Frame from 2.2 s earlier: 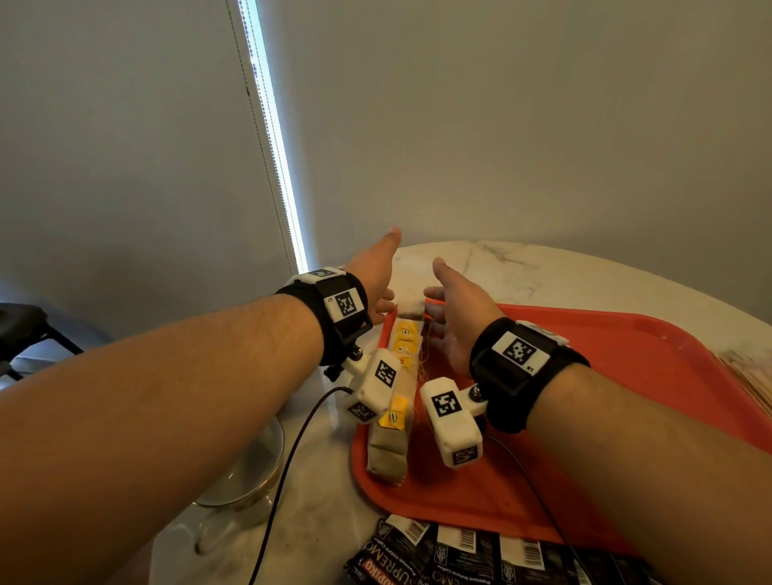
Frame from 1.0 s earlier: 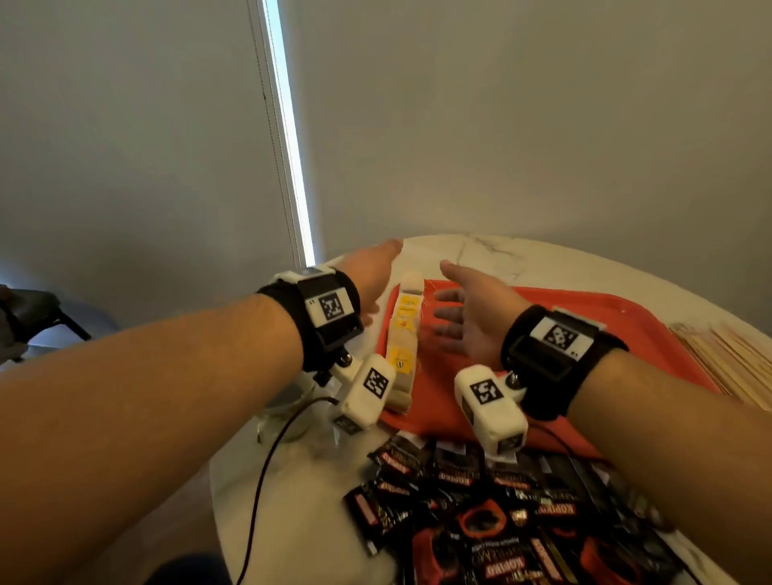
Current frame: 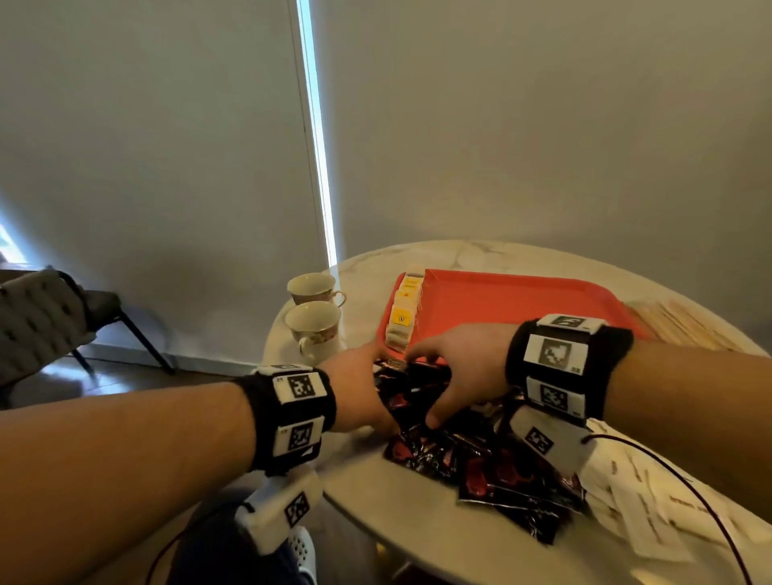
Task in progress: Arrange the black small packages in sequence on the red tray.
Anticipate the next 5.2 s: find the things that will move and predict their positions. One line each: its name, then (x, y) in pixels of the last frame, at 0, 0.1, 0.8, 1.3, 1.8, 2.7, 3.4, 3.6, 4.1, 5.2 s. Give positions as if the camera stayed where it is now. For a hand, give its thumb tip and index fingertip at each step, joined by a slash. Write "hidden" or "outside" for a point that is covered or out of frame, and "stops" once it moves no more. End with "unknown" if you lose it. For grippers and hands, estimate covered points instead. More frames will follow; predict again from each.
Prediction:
bunch of black coffee sachets: (410, 386) (406, 383) (405, 342) (416, 279) (439, 292) (434, 299) (434, 299) (435, 300) (425, 291) (404, 283)
black Kopiko coffee sachet: hidden hidden hidden hidden hidden (474, 237) (459, 251) (468, 257) (458, 254) (435, 267)
left hand: (401, 435)/(394, 358) (396, 424)/(395, 364) (378, 331)/(379, 337) (394, 228)/(445, 264) (443, 260)/(466, 264) (445, 255)/(452, 265) (458, 264)/(454, 260) (460, 275)/(460, 264) (451, 272)/(450, 259) (417, 253)/(411, 250)
right hand: (427, 423)/(403, 360) (417, 419)/(396, 349) (420, 345)/(401, 336) (432, 294)/(415, 261) (444, 296)/(448, 262) (467, 256)/(469, 238) (459, 270)/(457, 238) (465, 258)/(464, 247) (470, 245)/(462, 255) (447, 281)/(450, 281)

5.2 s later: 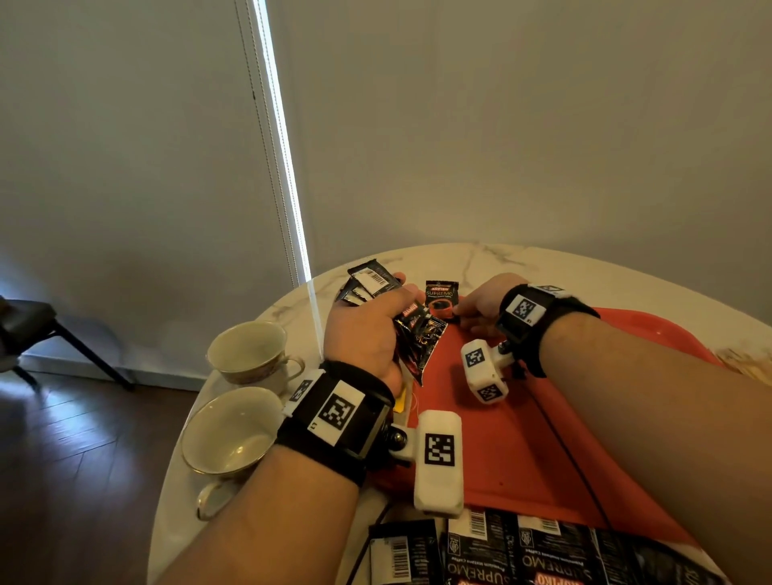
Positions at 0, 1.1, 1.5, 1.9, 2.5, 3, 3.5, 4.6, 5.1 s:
bunch of black coffee sachets: (396, 311) (363, 291) (398, 293) (402, 289) (369, 288) (368, 286) (394, 301) (413, 305) (412, 297)
black Kopiko coffee sachet: hidden (467, 285) (466, 297) (475, 299) (469, 308) (441, 314) stops
left hand: (416, 293)/(406, 283) (394, 282)/(387, 269) (447, 308)/(420, 285) (447, 310)/(421, 285) (403, 270)/(384, 272) (403, 272)/(385, 273) (403, 262)/(405, 285) (447, 306)/(442, 292) (456, 313)/(444, 280)
right hand: (456, 315)/(462, 316) (461, 308)/(447, 283) (452, 298)/(442, 271) (476, 247)/(458, 265) (478, 317)/(480, 316) (459, 319)/(465, 322) (451, 307)/(454, 311) (460, 285)/(451, 248) (468, 264)/(459, 266)

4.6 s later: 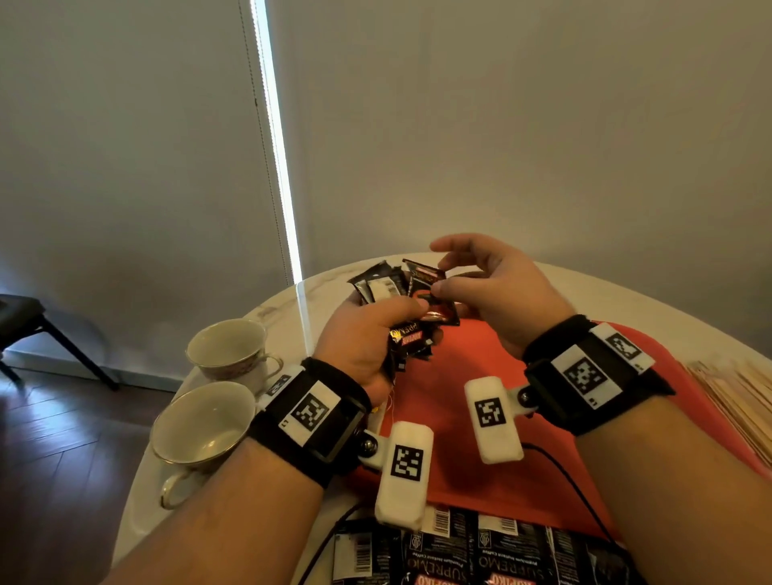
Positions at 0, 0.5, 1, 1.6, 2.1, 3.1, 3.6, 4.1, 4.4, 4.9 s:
bunch of black coffee sachets: (392, 308) (391, 300) (355, 294) (355, 294) (382, 300) (380, 319) (382, 292) (361, 290) (353, 292) (348, 288)
black Kopiko coffee sachet: (429, 292) (440, 290) (447, 291) (420, 327) stops
black Kopiko coffee sachet: hidden hidden hidden hidden hidden (424, 286) (443, 287) (425, 275) (442, 329) (416, 339)
left hand: (423, 309)/(421, 296) (431, 316)/(423, 284) (386, 274)/(374, 271) (389, 279)/(374, 274) (401, 283)/(404, 285) (395, 291)/(403, 284) (424, 303)/(411, 279) (406, 291)/(391, 277) (381, 265)/(371, 274) (381, 266)/(370, 273)
right hand: (437, 289)/(430, 254) (445, 270)/(438, 272) (461, 305)/(462, 296) (437, 331)/(443, 337) (411, 306)/(421, 309) (439, 288)/(449, 272) (460, 259)/(455, 265) (436, 294)/(441, 282) (458, 339)/(457, 334) (435, 342)/(441, 344)

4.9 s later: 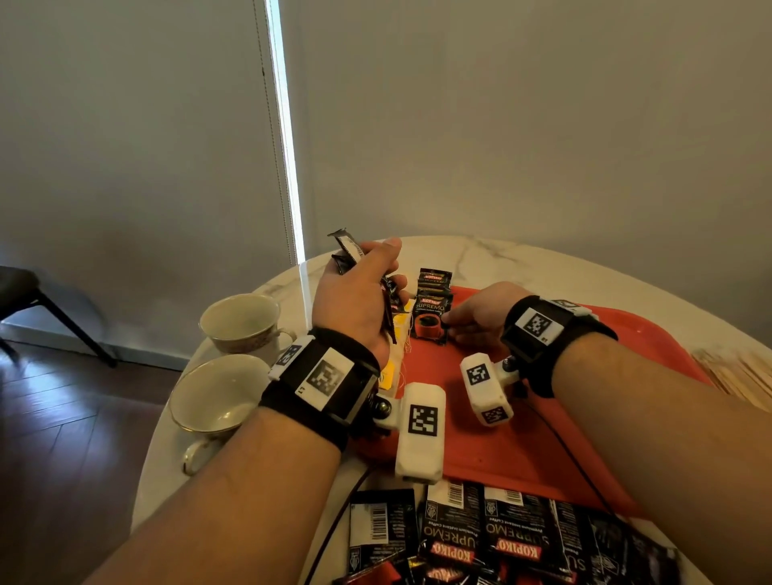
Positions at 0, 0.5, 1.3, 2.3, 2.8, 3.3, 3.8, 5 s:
bunch of black coffee sachets: (362, 265) (390, 281) (389, 265) (383, 276) (372, 273) (375, 277) (408, 305) (407, 295)
black Kopiko coffee sachet: hidden hidden (475, 290) (468, 272) (440, 330) (427, 327) (447, 335) (447, 335)
left hand: (397, 244)/(385, 251) (402, 248)/(406, 248) (438, 265)/(415, 253) (421, 271)/(408, 262) (400, 253)/(391, 253) (394, 254)/(389, 259) (422, 264)/(430, 280) (436, 288)/(433, 282)
right hand: (444, 324)/(450, 325) (437, 281)/(451, 295) (481, 266)/(466, 264) (464, 287)/(468, 277) (454, 331)/(457, 331) (446, 322)/(450, 328) (435, 329)/(422, 307) (482, 267)/(478, 259)

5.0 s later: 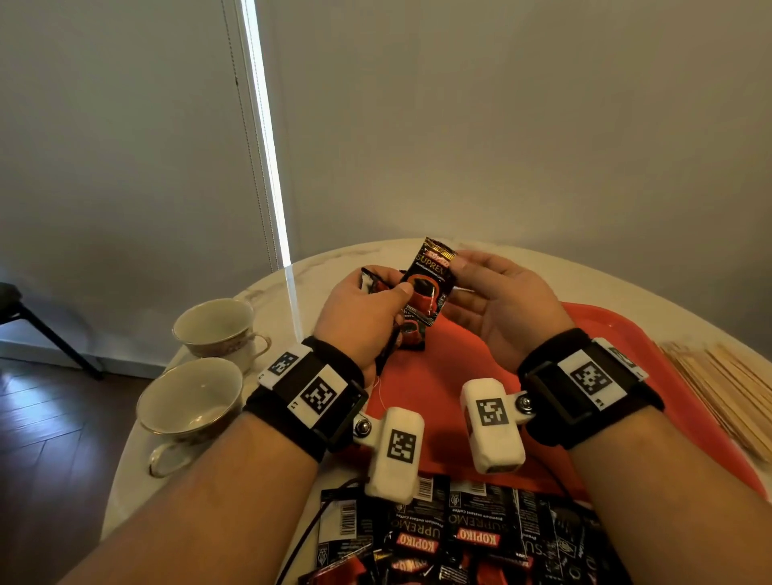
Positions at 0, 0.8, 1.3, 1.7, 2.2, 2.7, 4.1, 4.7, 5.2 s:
bunch of black coffee sachets: (379, 296) (360, 298) (382, 317) (381, 289) (393, 289) (376, 278) (389, 283) hidden hidden
black Kopiko coffee sachet: (428, 281) (398, 335) stops
black Kopiko coffee sachet: hidden hidden hidden (401, 297) (444, 292) (427, 276) (396, 346) stops
black Kopiko coffee sachet: hidden hidden hidden hidden hidden hidden (406, 291) (436, 294) (448, 304)
black Kopiko coffee sachet: hidden hidden hidden hidden hidden hidden hidden (371, 294) (388, 295)
left hand: (407, 288)/(404, 282) (350, 258)/(366, 266) (378, 292)/(372, 278) (392, 274)/(382, 274) (427, 300)/(411, 282) (413, 284)/(392, 269) (417, 270)/(410, 274) (416, 285)/(410, 286) (425, 327)/(426, 296)
right hand: (451, 266)/(448, 258) (426, 340)/(427, 340) (422, 314)/(428, 319) (423, 306)/(420, 299) (460, 267)/(457, 262) (444, 288)/(451, 280) (424, 305)/(435, 301) (467, 286)/(458, 279) (463, 283)/(464, 269)

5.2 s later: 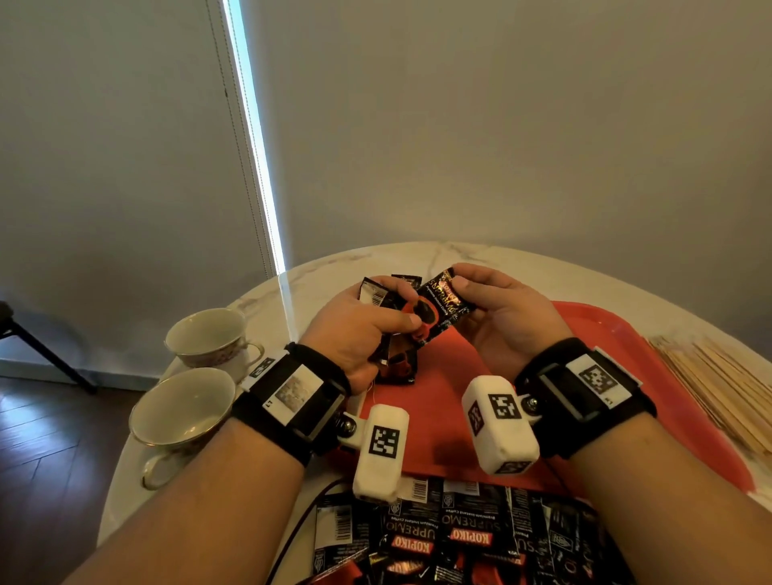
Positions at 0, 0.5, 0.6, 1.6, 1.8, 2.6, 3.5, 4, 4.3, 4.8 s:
black Kopiko coffee sachet: (434, 306) (420, 291) (421, 293) (390, 366) stops
black Kopiko coffee sachet: (378, 299) (364, 293) (360, 283) (375, 295) (391, 303) (438, 303) (398, 373) (393, 377) stops
left hand: (416, 330)/(415, 299) (405, 313)/(399, 282) (389, 297)/(392, 278) (362, 276)/(351, 264) (375, 287)/(368, 275) (425, 305)/(435, 287) (347, 243)/(348, 252) (356, 243)/(357, 248) (393, 337)/(391, 338) outside
right hand: (452, 285)/(452, 271) (428, 299)/(436, 292) (431, 302)/(440, 294) (408, 357)/(419, 352) (416, 333)/(423, 321) (449, 266)/(437, 277) (412, 378)/(416, 374) (415, 367)/(419, 368) (434, 431)/(440, 418) outside

